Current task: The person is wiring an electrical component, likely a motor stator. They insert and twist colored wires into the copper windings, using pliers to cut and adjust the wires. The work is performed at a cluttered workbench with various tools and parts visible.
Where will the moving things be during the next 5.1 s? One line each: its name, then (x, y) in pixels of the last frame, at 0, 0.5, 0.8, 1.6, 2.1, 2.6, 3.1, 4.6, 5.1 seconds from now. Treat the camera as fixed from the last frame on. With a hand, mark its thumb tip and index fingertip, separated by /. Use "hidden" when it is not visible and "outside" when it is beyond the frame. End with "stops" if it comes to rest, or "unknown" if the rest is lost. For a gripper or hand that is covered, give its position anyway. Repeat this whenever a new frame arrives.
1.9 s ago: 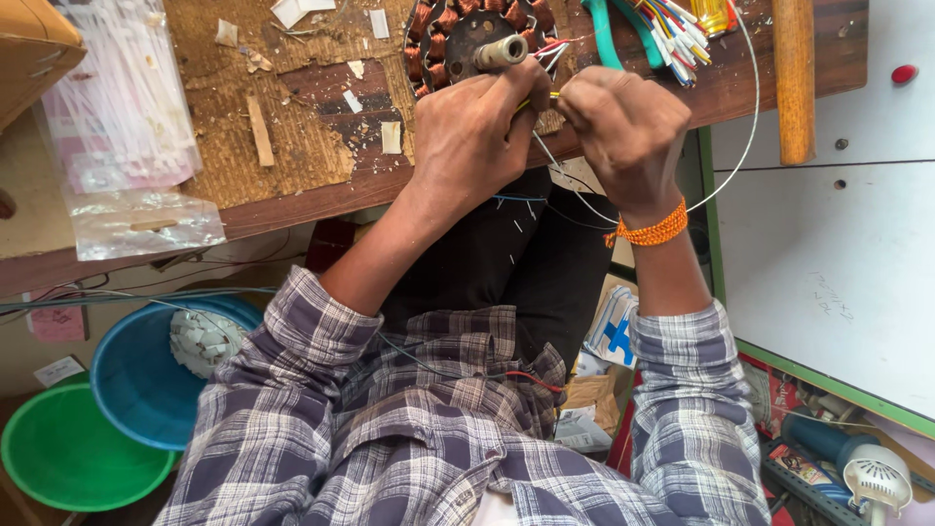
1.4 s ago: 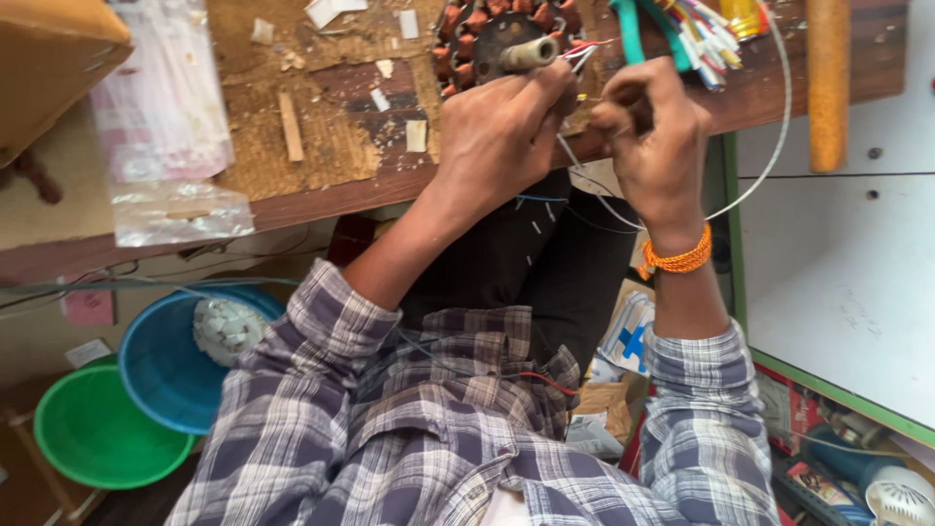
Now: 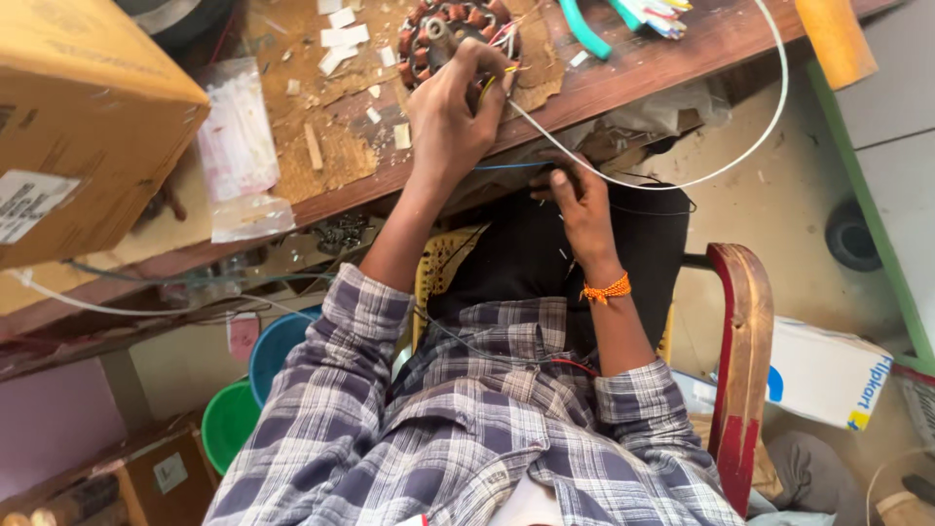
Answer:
blue wire: (511, 167) (509, 190) (522, 206) (457, 162) (451, 127) (461, 125) (492, 97) hidden hidden
yellow wire: (489, 83) (501, 73) (474, 56) stops
left hand: (509, 70)/(501, 54) (518, 62)/(509, 50) (530, 155)/(527, 132) (452, 164)/(459, 155) (443, 139)/(442, 119) (457, 133)/(455, 114) (479, 104)/(491, 82) (531, 119)/(538, 89) (528, 103)/(528, 71)
right hand: (549, 158)/(539, 144) (553, 210)/(550, 196) (558, 216)/(560, 209) (594, 209)/(596, 214) (515, 86)/(502, 65) (524, 84)/(530, 78) (562, 68)/(562, 79) (574, 77)/(582, 72) (542, 110)/(548, 99)

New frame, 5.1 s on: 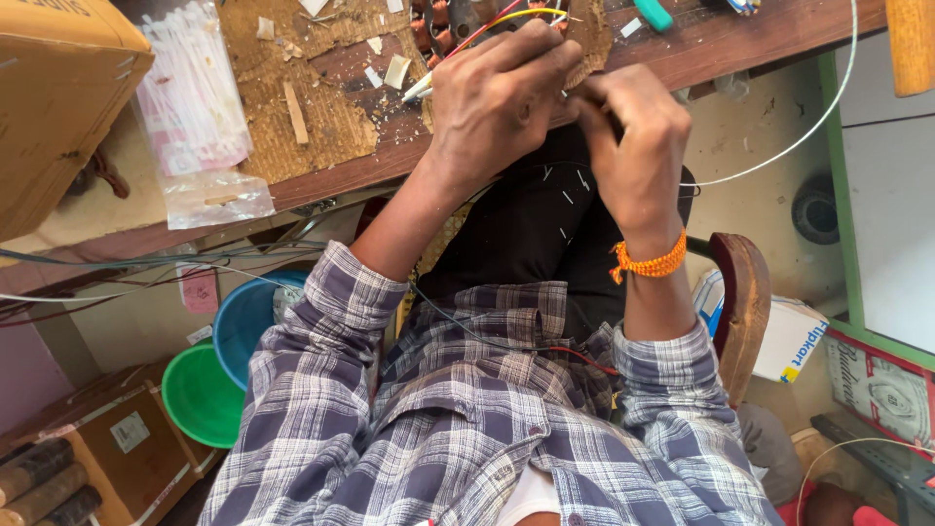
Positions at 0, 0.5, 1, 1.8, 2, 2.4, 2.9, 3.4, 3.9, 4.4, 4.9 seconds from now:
left hand: (566, 88)/(576, 53) (573, 85)/(578, 61) (575, 92)/(581, 68) (576, 96)/(578, 73) (577, 96)/(578, 79) (580, 96)/(583, 79) (583, 86)/(591, 64) (577, 84)/(579, 59) (578, 82)/(579, 55) (568, 69)/(568, 47) (577, 85)/(576, 56)
right hand: (580, 98)/(590, 85) (576, 99)/(595, 92) (593, 96)/(608, 94) (587, 102)/(600, 97) (597, 60)/(613, 62) (602, 59)/(617, 60) (615, 78)/(626, 79) (607, 60)/(622, 59) (590, 93)/(602, 90) (577, 87)/(591, 81) (579, 84)/(596, 79)

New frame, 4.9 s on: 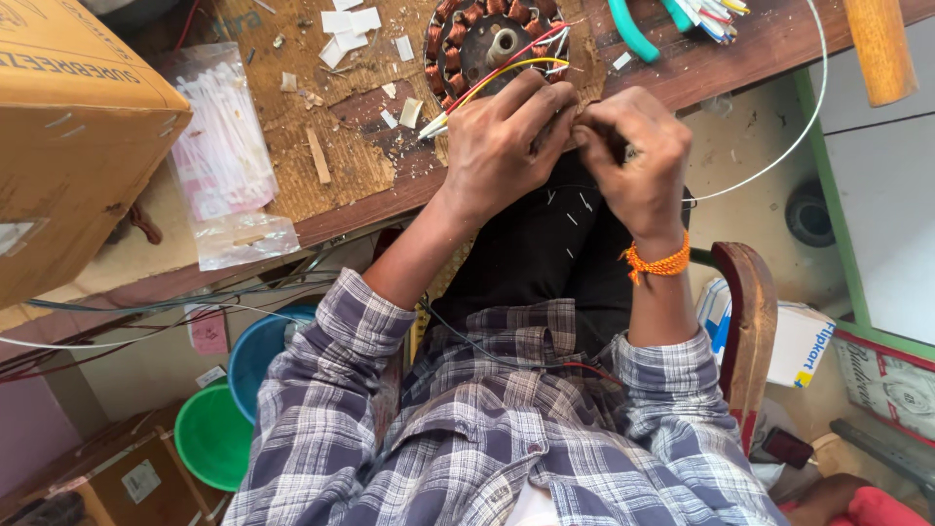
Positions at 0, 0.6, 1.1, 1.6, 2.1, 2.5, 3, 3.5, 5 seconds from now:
left hand: (573, 114)/(570, 89) (570, 103)/(564, 88) (579, 109)/(573, 95) (565, 94)/(558, 86) (564, 99)/(560, 89) (563, 96)/(558, 89) (566, 97)/(561, 88) (569, 101)/(565, 88) (567, 104)/(565, 78)
right hand: (575, 114)/(589, 108) (614, 115)/(614, 103) (597, 80)/(587, 96) (586, 117)/(589, 78) (591, 119)/(584, 88) (593, 118)/(581, 92) (604, 108)/(590, 79) (594, 85)/(593, 89) (584, 101)/(589, 89)

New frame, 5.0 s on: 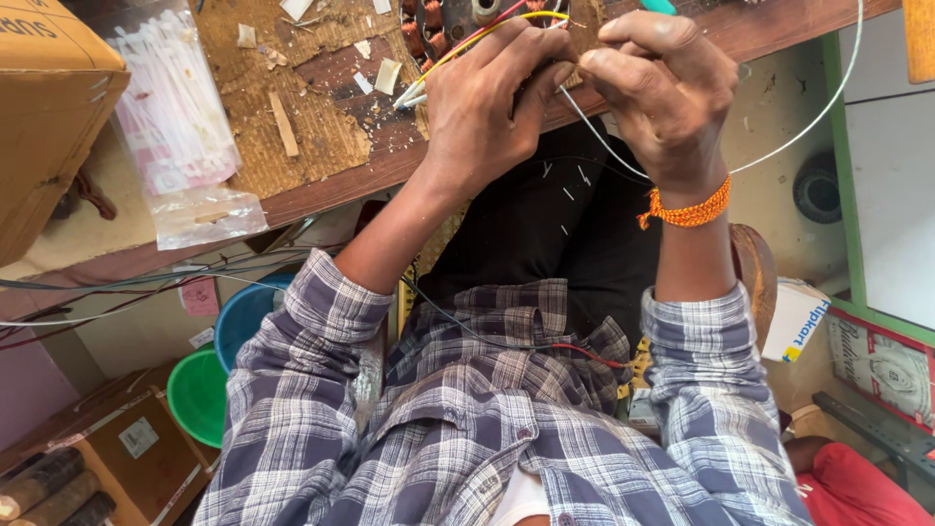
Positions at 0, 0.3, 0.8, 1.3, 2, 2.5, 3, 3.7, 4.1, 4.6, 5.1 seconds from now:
left hand: (565, 70)/(563, 38) (563, 67)/(562, 38) (569, 73)/(572, 42) (569, 71)/(571, 47) (565, 73)/(571, 44) (567, 72)/(573, 48) (581, 66)/(576, 46) (574, 73)/(578, 50) (563, 88)/(580, 57) (563, 75)/(575, 51) (575, 67)/(573, 52)
right hand: (583, 66)/(590, 53) (592, 56)/(588, 56) (602, 56)/(598, 83) (603, 56)/(597, 57) (588, 93)/(601, 49) (604, 46)/(593, 58) (587, 66)/(603, 45) (593, 67)/(608, 53) (613, 65)/(615, 105) (590, 64)/(607, 58) (611, 68)/(602, 61)

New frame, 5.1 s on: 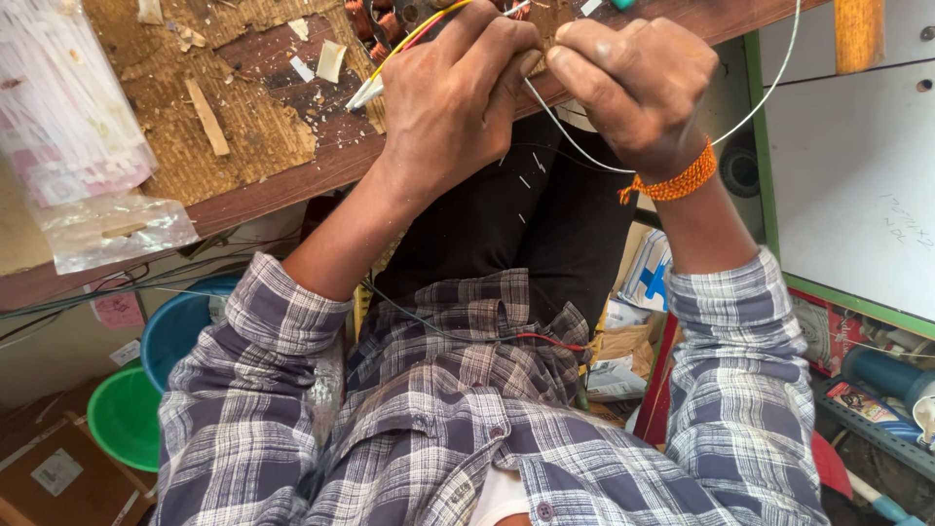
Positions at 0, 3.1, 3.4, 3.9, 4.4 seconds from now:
red wire: (516, 9) (516, 9) (516, 9) (516, 9) outside
metal scissors: hidden hidden (681, 100) (537, 118) (555, 155)
left hand: (531, 54)/(530, 38) (541, 52)/(540, 30) (552, 61)/(547, 45) (529, 78)/(531, 52) (506, 21)/outside
right hand: (568, 56)/(559, 49) outside (615, 214)/(624, 120) (520, 205)/(539, 145) (528, 264)/(511, 197)

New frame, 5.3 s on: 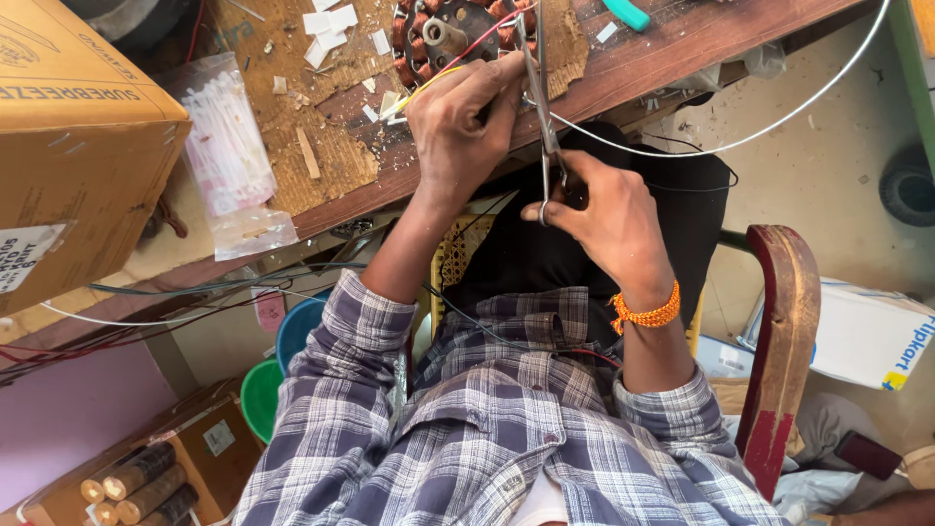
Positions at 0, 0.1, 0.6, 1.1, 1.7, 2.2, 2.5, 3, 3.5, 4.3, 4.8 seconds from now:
blue wire: hidden hidden hidden hidden hidden hidden hidden (450, 108) (483, 91) (446, 100) (551, 78)
yellow wire: (435, 79) (437, 77) (448, 73) (488, 51) (403, 87) (403, 87) (403, 87) (403, 87) (431, 85) (422, 103) (542, 49)
red wire: (485, 35) (486, 34) (391, 80) (391, 80) (391, 80) (391, 80) (391, 80) (391, 80) (423, 77) (465, 47) (547, 3)
metal scissors: (546, 131) (547, 131) (563, 135) (586, 136) (565, 110) (570, 103) (580, 105) outside hidden hidden hidden
left hand: (520, 77)/(525, 50) (526, 77)/(526, 54) (539, 81)/(537, 52) (529, 31)/outside (537, 40)/(528, 18) (535, 46)/(529, 23) (536, 42)/(526, 21) (481, 123)/(473, 113) (436, 137)/(412, 115) (419, 134)/(390, 97) (398, 150)/(380, 143)
right hand: (525, 210)/(553, 155) (528, 206)/(557, 154) (544, 213)/(573, 177) (553, 240)/(556, 173) (546, 198)/(565, 146) (556, 185)/(578, 150) (571, 195)/(593, 168) (710, 32)/outside outside (465, 91)/(449, 82) (417, 174)/(389, 106)

